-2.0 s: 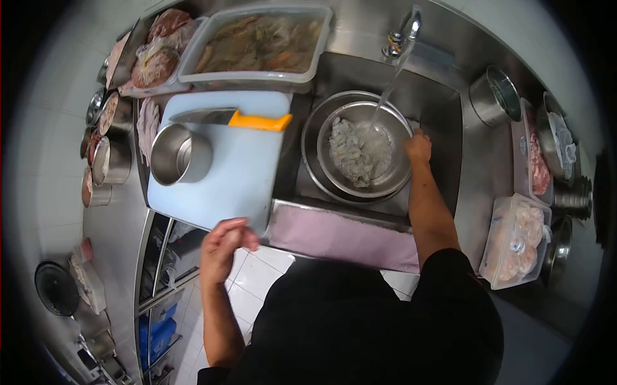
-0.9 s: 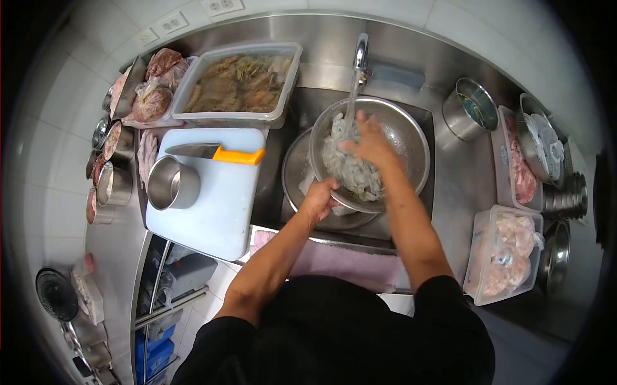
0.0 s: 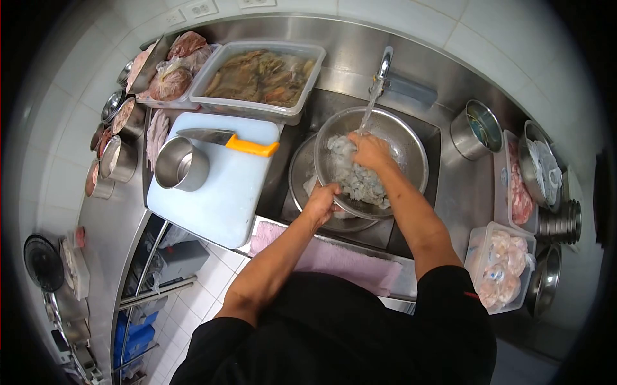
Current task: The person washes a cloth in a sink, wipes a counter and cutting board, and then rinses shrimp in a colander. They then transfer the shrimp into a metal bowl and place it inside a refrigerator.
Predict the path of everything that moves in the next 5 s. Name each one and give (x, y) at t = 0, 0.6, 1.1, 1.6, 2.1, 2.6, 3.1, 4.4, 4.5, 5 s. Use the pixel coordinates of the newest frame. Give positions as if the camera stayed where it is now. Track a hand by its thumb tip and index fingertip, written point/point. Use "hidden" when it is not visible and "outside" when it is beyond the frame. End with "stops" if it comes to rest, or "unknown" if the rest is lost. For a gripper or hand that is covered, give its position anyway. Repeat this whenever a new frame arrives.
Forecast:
steel colander: (371, 163) (362, 160) (362, 156) (361, 150) (357, 152) (354, 149) (357, 152) (360, 152) (360, 156) (357, 151)
pile of peeled shrimp: (357, 171) (354, 167) (354, 161) (353, 148) (352, 151) (348, 149) (354, 153) (358, 155) (358, 159) (354, 154)
left hand: (340, 187)/(336, 180) (332, 186)/(329, 176) (330, 184)/(327, 173) (332, 181)/(330, 168) (329, 182)/(324, 168) (326, 178)/(321, 168) (327, 181)/(322, 168) (330, 178)/(326, 163) (331, 181)/(326, 166) (326, 176)/(323, 164)
right hand: (354, 157)/(351, 137) (347, 158)/(345, 135) (349, 152)/(348, 138) (363, 188)/(357, 156) (352, 156)/(350, 135) (349, 156)/(354, 132) (357, 159)/(355, 141) (362, 173)/(359, 159) (359, 169)/(355, 154) (365, 178)/(358, 159)

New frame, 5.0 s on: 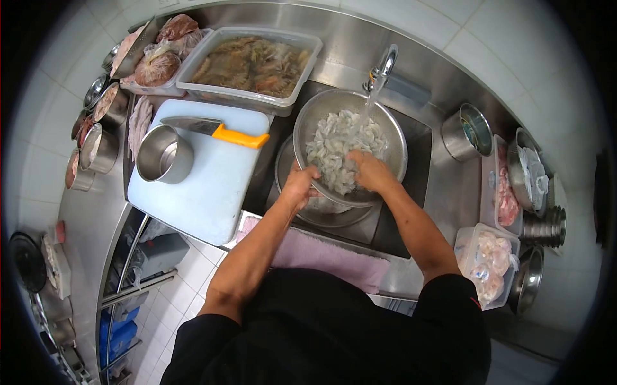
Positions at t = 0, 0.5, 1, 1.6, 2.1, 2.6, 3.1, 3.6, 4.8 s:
steel colander: (350, 147) (353, 150) (363, 151) (345, 147) (346, 161) (344, 165) (346, 175) (361, 178) (361, 186)
faucet handle: (370, 82) (370, 82) (370, 82) (370, 82) (379, 88) stops
pile of peeled shrimp: (344, 149) (346, 152) (359, 153) (342, 153) (342, 166) (350, 182) (366, 188) (356, 177) (359, 193)
left hand: (317, 172)/(314, 159) (320, 176)/(318, 165) (327, 177)/(328, 166) (311, 175)/(310, 163) (311, 187)/(310, 173) (306, 192)/(307, 182) (304, 199)/(311, 191) (313, 201)/(317, 191) (302, 211)/(305, 196)
right hand: (355, 175)/(349, 155) (342, 144)/(349, 124) (350, 158)/(345, 131) (358, 148)/(349, 131) (388, 114)/(386, 100) (334, 185)/(331, 171) (445, 185)/(449, 171) (442, 216)/(449, 202) (433, 192)/(428, 186)

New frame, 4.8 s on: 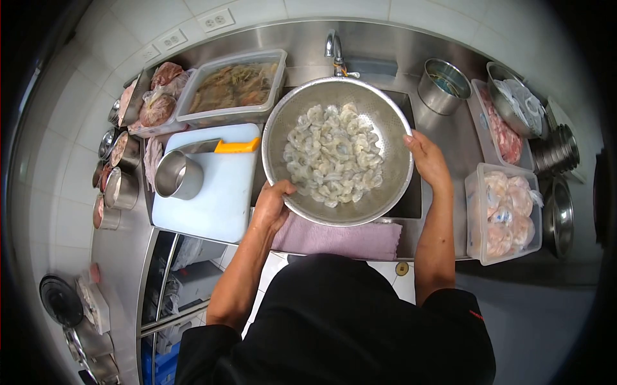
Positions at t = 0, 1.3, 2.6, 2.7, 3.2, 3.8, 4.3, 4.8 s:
steel colander: (337, 151) (371, 162) (144, 124) (138, 128) (125, 143) (136, 142) (128, 114) (132, 117)
pile of peeled shrimp: (333, 154) (366, 168) (143, 147) (140, 151) (136, 161) (158, 176) stops
left hand: (292, 186)/(293, 174) (305, 158)/(306, 160) (124, 157)/(141, 138) (122, 161)/(138, 139) (118, 174)/(131, 146) (118, 177)/(130, 154) (166, 170)/(166, 162) (159, 151)/(155, 138)
right hand: (407, 137)/(405, 136) (418, 156)/(422, 145) (97, 123)/(83, 117) (95, 131)/(80, 127) (100, 152)/(82, 160) (107, 148)/(86, 155) (141, 92)/(105, 84) (147, 87)/(119, 71)

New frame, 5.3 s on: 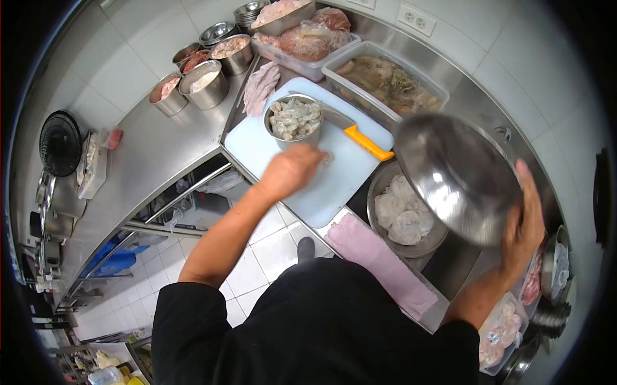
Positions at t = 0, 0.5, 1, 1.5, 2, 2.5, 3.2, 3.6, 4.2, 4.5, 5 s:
steel colander: (460, 179) (418, 211) (418, 211) (418, 211) (418, 211) (418, 211) (418, 211) (418, 211) (418, 211) (418, 211) hidden
steel cylindrical pot: (295, 122) (295, 122) (295, 122) (298, 125) (433, 230) (461, 220) (425, 192) (360, 160) (355, 160) (357, 156) (250, 166)
pile of peeled shrimp: (295, 117) (295, 117) (295, 117) (291, 118) (440, 224) (470, 215) (436, 194) (370, 160) (354, 163) (352, 159) (233, 171)
left hand: (313, 165)/(322, 155) (314, 146)/(323, 136) (312, 112)/(311, 95) (243, 107)/(242, 106) (314, 139)/(298, 114) (363, 162)/(355, 137) (383, 170)/(378, 153) (351, 170)/(343, 147) (343, 200)/(342, 174) (333, 200)/(332, 172) unknown
right hand: (523, 205)/(521, 167) (462, 212)/(470, 199) (394, 168)/(395, 148) (304, 149)/(317, 139) (435, 259)/(445, 261) (460, 253)/(470, 256) (425, 225)/(438, 219) (366, 188)/(380, 170) (369, 188)/(375, 156) (367, 186)/(376, 173) unknown

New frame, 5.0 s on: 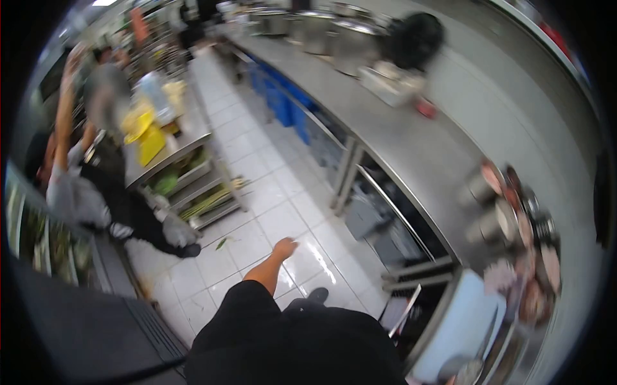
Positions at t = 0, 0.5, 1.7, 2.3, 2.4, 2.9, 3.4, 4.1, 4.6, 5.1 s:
steel cylindrical pot: (464, 321) (447, 240) (187, 257) (178, 237) (177, 242) (171, 330) outside hidden hidden hidden
gray refrigerator door: (82, 373) (82, 373) hidden outside hidden hidden hidden hidden hidden hidden
pile of peeled shrimp: (468, 318) (455, 233) (186, 256) (177, 236) (175, 242) (167, 329) outside hidden hidden hidden

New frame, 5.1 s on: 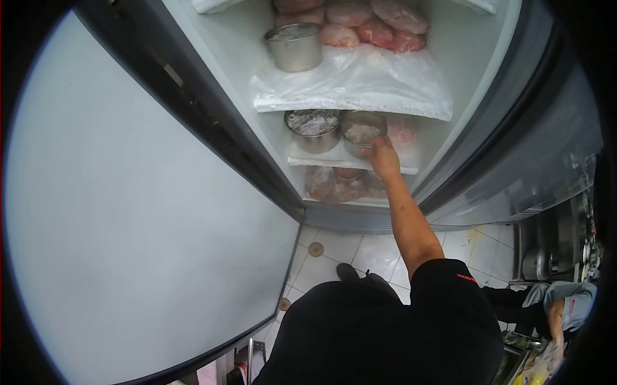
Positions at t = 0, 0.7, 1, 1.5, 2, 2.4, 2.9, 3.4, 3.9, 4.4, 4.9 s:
steel cylindrical pot: (294, 47) (294, 47) (294, 47) (294, 47) (294, 47) (294, 47) (297, 42) (350, 9) (350, 1) outside outside
steel pot partly filled with seafood: (363, 133) (319, 77) (291, 72) (325, 52) (400, 57) (410, 58) (409, 55) (412, 54) (411, 52) (339, 29) (295, 47)
gray refrigerator door: (135, 221) (123, 210) (123, 214) (120, 208) (113, 212) (100, 191) (100, 191) (100, 191) (100, 191) (100, 191) (114, 238)
left hand: (80, 319)/(89, 308) (89, 336)/(97, 324) (93, 343)/(102, 331) (93, 347)/(103, 335) unknown
right hand: (364, 152)/(374, 143) (336, 89)/(354, 83) (292, 82)/(311, 67) (325, 53)/(347, 48) (404, 57)/(419, 58) (409, 71)/(425, 70) (411, 71)/(430, 74) (411, 75)/(431, 75) (411, 73)/(429, 74) (345, 36)/(360, 34) (355, 130)/(348, 106)

